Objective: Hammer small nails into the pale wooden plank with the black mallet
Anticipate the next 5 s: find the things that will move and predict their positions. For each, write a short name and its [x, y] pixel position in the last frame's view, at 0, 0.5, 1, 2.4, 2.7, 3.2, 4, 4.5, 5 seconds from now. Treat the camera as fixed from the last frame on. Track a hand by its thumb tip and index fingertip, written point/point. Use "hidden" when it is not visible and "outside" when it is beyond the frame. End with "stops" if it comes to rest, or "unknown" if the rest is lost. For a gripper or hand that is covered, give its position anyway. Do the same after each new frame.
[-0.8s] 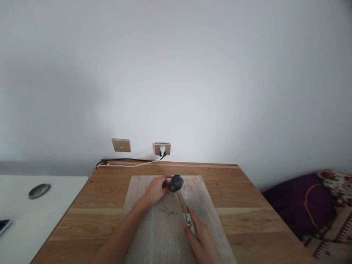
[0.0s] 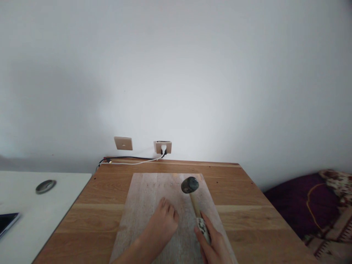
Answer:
black mallet with white-wrapped wooden handle: [189, 205] [193, 209] [189, 211] [176, 197] [177, 198] [192, 199] [186, 202] [179, 201] [174, 200]
left hand: [174, 217]/[180, 215] [163, 182]/[168, 179] [164, 184]/[166, 184] [162, 186]/[166, 174] [162, 187]/[165, 176] [174, 213]/[178, 212] [157, 186]/[163, 186] [158, 186]/[160, 184] [158, 186]/[161, 182]

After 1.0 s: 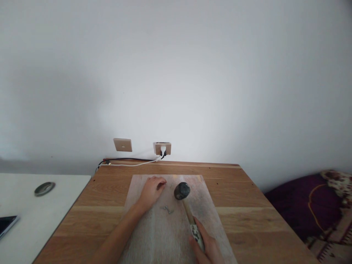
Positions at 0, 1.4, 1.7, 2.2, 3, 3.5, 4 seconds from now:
black mallet with white-wrapped wooden handle: [189, 213] [175, 199] [177, 200] [192, 201] [186, 204] [179, 203] [173, 202]
left hand: [163, 186]/[166, 186] [162, 188]/[166, 175] [161, 188]/[165, 178] [174, 215]/[178, 214] [157, 187]/[162, 188] [157, 187]/[160, 185] [158, 188]/[161, 183]
right hand: [191, 235]/[190, 218] [178, 216]/[178, 203] [179, 217]/[179, 205] [190, 218]/[191, 208] [186, 221]/[187, 211] [179, 222]/[181, 209] [175, 218]/[175, 206]

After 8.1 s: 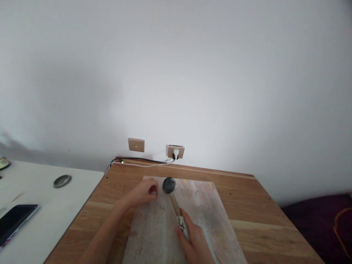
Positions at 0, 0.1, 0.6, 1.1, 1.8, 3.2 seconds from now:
black mallet with white-wrapped wooden handle: [175, 205] [179, 205] [184, 205] [184, 206] [184, 207] [174, 205]
left hand: [154, 196]/[156, 194] [156, 205]/[159, 200] [160, 209]/[161, 206] [158, 205]/[165, 201] [153, 185]/[157, 182] [157, 191]/[161, 186]
right hand: [180, 227]/[179, 209] [181, 226]/[180, 209] [186, 224]/[186, 210] [186, 226]/[185, 211] [186, 226]/[186, 212] [174, 223]/[175, 208]

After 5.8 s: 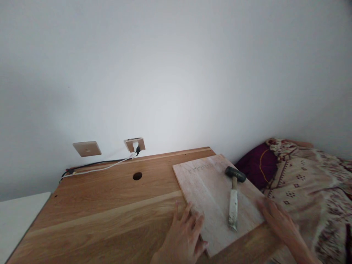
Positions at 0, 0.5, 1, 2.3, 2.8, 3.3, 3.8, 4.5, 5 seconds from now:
black mallet with white-wrapped wooden handle: [234, 190] [206, 191] [173, 213] stops
pale wooden plank: [217, 194] [189, 194] [159, 214] [155, 213] stops
bunch of small metal nails: [201, 167] [176, 168] [146, 181] hidden [125, 183] hidden hidden hidden [145, 176]
left hand: [205, 247]/[207, 218] [166, 226]/[168, 214] [111, 242]/[116, 233] [136, 185]/[137, 189] [128, 175]/[131, 180] [143, 182]/[143, 185] [144, 182]/[144, 184] [148, 183]/[146, 185] [148, 169]/[147, 178]

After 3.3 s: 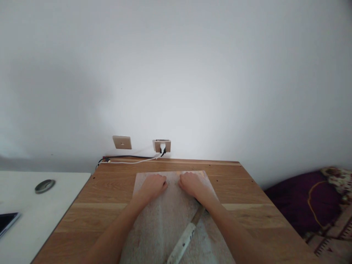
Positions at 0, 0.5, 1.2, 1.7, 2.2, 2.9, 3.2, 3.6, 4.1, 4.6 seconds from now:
bunch of small metal nails: hidden hidden hidden [167, 176] [162, 187] [153, 204] [158, 198] [177, 196] [176, 201] [172, 194]
left hand: [165, 183]/[163, 186] [165, 183]/[164, 185] [169, 185]/[167, 187] [170, 170]/[169, 179] unknown
right hand: [176, 179]/[178, 174] [182, 170]/[185, 182] [175, 178]/[177, 173] [185, 174]/[186, 183] [172, 178]/[167, 175] [154, 175]/[155, 169] [161, 188]/[159, 183] [203, 201]/[199, 196] [224, 229]/[221, 221] [230, 233]/[228, 222]

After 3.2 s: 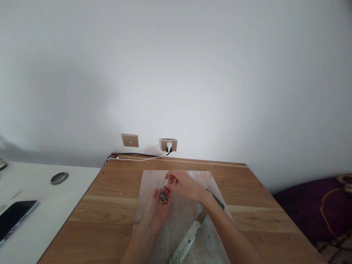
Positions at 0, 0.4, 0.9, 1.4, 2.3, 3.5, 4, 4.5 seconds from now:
black mallet with white-wrapped wooden handle: [199, 221] [199, 221] [199, 221] [199, 220] [139, 213] [191, 225] [193, 224] [217, 226]
pale wooden plank: [179, 215] [179, 215] [179, 215] [180, 215] [133, 210] [173, 216] stops
bunch of small metal nails: [163, 195] [182, 194] [181, 199] [177, 192] [133, 187] [171, 196] [180, 200] [180, 200]
left hand: [159, 190]/[163, 186] [188, 198]/[188, 200] [182, 202]/[189, 199] [147, 229]/[150, 217] [82, 226]/[82, 218] [124, 236]/[128, 224] [147, 216]/[152, 209] [162, 197]/[160, 200]
right hand: [167, 185]/[165, 180] [209, 200]/[206, 195] [231, 229]/[227, 221] [236, 235]/[233, 223] [181, 231]/[177, 222] [229, 248]/[227, 235] [174, 235]/[172, 242] [221, 257]/[228, 229]

